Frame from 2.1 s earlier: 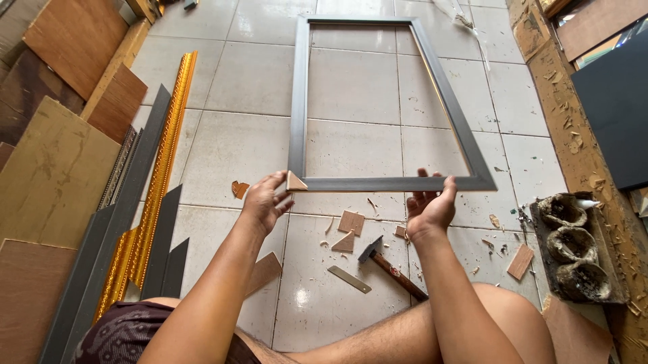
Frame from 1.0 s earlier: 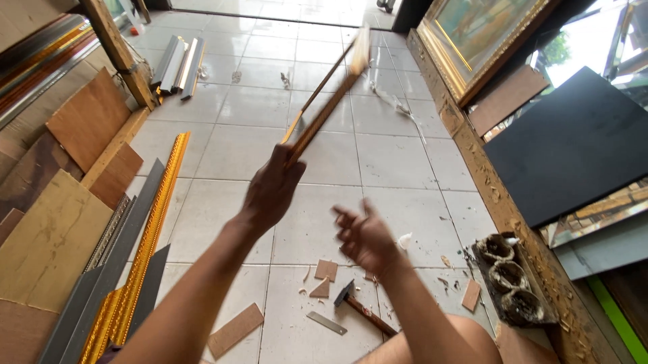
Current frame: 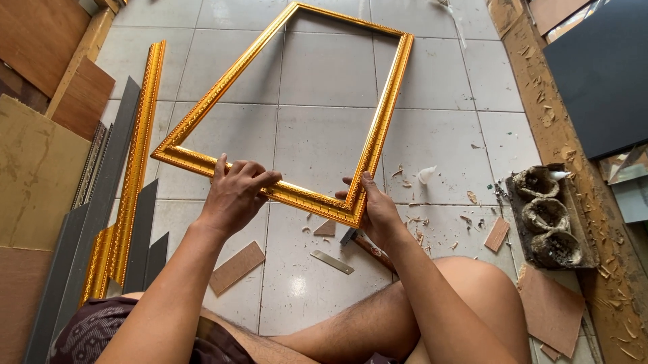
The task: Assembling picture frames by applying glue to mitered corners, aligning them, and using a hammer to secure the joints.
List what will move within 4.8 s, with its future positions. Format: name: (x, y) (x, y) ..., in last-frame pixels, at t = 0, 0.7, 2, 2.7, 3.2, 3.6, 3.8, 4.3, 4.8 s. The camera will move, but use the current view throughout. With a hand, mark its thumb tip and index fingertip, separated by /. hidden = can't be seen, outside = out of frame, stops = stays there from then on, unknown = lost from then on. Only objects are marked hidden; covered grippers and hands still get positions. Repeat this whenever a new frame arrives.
gold picture frame with dark gray back: (302, 109) (298, 110) (271, 116) (272, 113) (283, 87) (281, 65) outside (280, 85) (297, 96)
left hand: (268, 195)/(276, 180) (244, 194)/(256, 153) (284, 177)/(274, 180) (285, 177)/(273, 180) (268, 166)/(230, 173) (311, 164)/(305, 138) (279, 38)/(270, 38) (160, 108)/(164, 117) (258, 173)/(229, 167)
right hand: (368, 174)/(347, 180) (358, 177)/(331, 193) (324, 166)/(305, 181) (323, 165)/(305, 180) (336, 161)/(317, 176) (402, 145)/(346, 134) (380, 164)/(350, 151) (370, 186)/(366, 189) (328, 189)/(324, 195)

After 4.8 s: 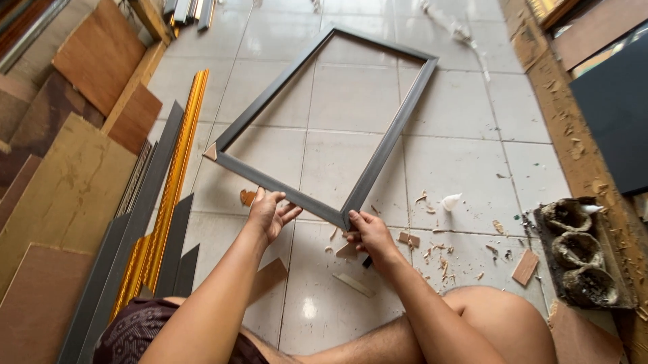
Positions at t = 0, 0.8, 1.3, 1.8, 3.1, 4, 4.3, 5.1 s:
gold picture frame with dark gray back: (326, 123) (324, 128) (328, 128) (327, 126) (401, 131) (415, 94) (401, 68) (433, 90)
small triangular plywood piece: (347, 252) (359, 249) hidden hidden (369, 247) stops
small square plywood piece: (361, 242) (361, 242) (372, 220) hidden (372, 225) stops
left hand: (285, 193)/(258, 186) (327, 256)/(334, 220) (332, 245)/(324, 213) (313, 211)/(294, 193) (349, 203)/(352, 186) (390, 212)/(374, 195) (429, 185)/(414, 141) (370, 176)/(367, 180)
right hand: (351, 212)/(347, 218) (359, 255)/(365, 242) (356, 243)/(352, 232) (355, 220)/(348, 209) (413, 202)/(427, 175) (443, 169)/(439, 152) (436, 151)/(400, 139) (471, 165)/(467, 144)

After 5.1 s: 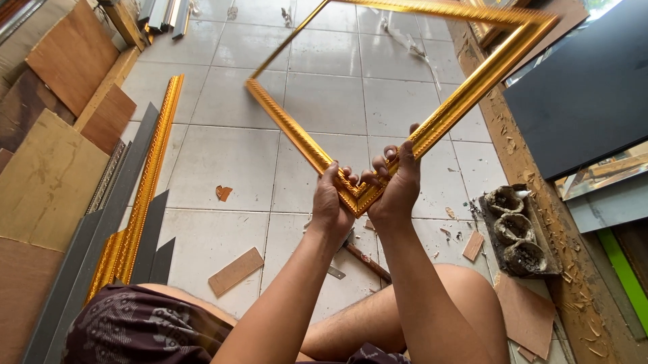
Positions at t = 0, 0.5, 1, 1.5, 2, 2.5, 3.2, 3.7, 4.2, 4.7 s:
gold picture frame with dark gray back: (385, 86) (321, 120) (313, 122) (315, 121) (307, 114) (296, 124) (280, 122) stops
small white glue bottle: (408, 191) (408, 191) (408, 191) (408, 191) (408, 191) (408, 191) (345, 192) (328, 209) stops
left hand: (335, 161)/(333, 165) (311, 169)/(310, 174) (317, 169)/(315, 170) (317, 166)/(320, 168) (321, 170)/(319, 167) (315, 178)/(301, 173) (284, 172)/(282, 168) stops
right hand: (412, 140)/(411, 127) (380, 162)/(372, 161) (382, 171)/(375, 174) (384, 171)/(378, 170) (377, 183)/(366, 180) (381, 196)/(396, 196) (342, 199)/(341, 202) (320, 217)/(318, 210) stops

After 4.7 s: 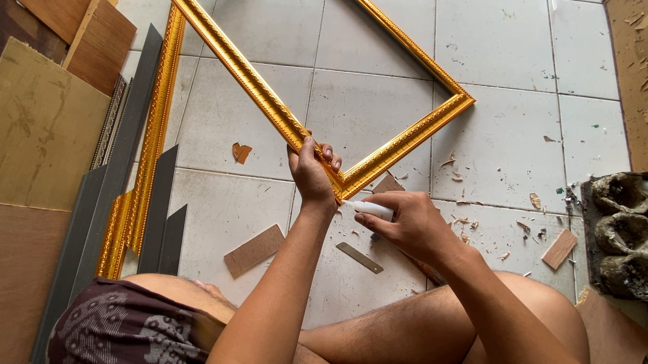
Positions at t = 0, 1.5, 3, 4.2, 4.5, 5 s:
gold picture frame with dark gray back: (316, 66) (313, 63) (309, 59) (343, 63) stops
small white glue bottle: (372, 209) (418, 163) (474, 151) stops
left hand: (309, 137)/(308, 131) (311, 139)/(311, 129) (315, 133)/(324, 141) (331, 145)/(345, 151) stops
right hand: (359, 217)/(356, 202) (425, 161)/(418, 167) (461, 183)/(414, 183) (465, 161)/(410, 158) stops

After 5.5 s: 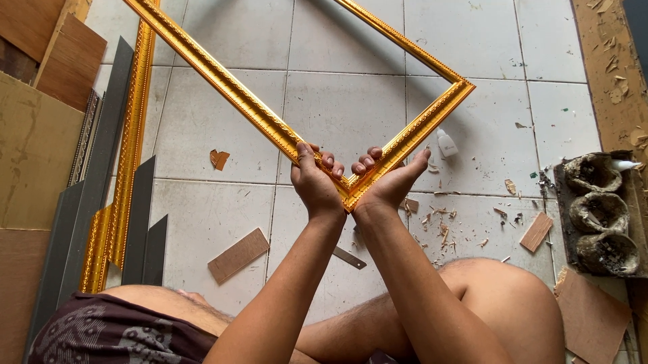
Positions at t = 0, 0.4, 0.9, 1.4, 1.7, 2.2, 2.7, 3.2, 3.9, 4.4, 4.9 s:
gold picture frame with dark gray back: (304, 63) (306, 62) (311, 61) (311, 62) (309, 60) (318, 63) (327, 59) (345, 20) (291, 15) outside (304, 78)
small white glue bottle: (447, 144) (447, 144) (447, 144) (447, 144) (447, 144) (447, 144) (447, 144) (445, 143) (443, 143) (460, 133) (523, 198)
left hand: (297, 144)/(314, 148) (299, 141)/(316, 144) (301, 138)/(317, 142) (301, 140)/(317, 143) (295, 142)/(309, 144) (299, 143)/(309, 142) (307, 135)/(316, 139) (346, 105)/(339, 98) (326, 91)/(314, 92) outside (433, 94)/(390, 107)
right hand: (424, 148)/(379, 146) (421, 143)/(378, 142) (421, 139)/(380, 141) (420, 138)/(381, 140) (412, 137)/(382, 136) (410, 132)/(388, 128) (416, 125)/(398, 117) (496, 68)/(446, 68) (440, 145)/(453, 133) (448, 136)/(459, 136) (499, 204)/(496, 195)

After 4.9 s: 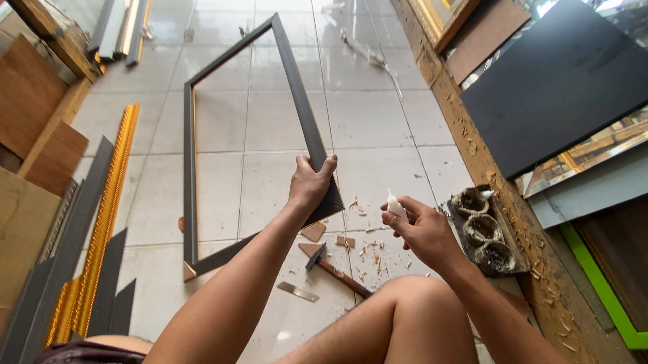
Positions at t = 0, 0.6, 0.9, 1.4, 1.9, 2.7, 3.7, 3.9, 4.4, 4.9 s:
gold picture frame with dark gray back: (255, 152) (258, 159) (259, 160) (260, 160) (260, 160) (274, 103) (239, 153) (243, 155) (249, 151) (253, 153)
small white glue bottle: (396, 207) (373, 229) (371, 230) (371, 230) (371, 229) (402, 216) stops
left hand: (337, 155)/(316, 166) (344, 174)/(322, 182) (344, 174)/(322, 182) (346, 174)/(323, 182) (347, 174)/(324, 183) (334, 81)/(325, 99) (247, 202)/(248, 204) (247, 205)/(252, 210) (246, 202)/(252, 206) (241, 201)/(249, 203)
right hand: (382, 212)/(384, 210) (366, 235)/(365, 227) (363, 236)/(363, 229) (363, 235)/(365, 231) (365, 234)/(367, 230) (334, 187)/(307, 218) (308, 187)/(310, 183) (314, 192)/(315, 190) stops

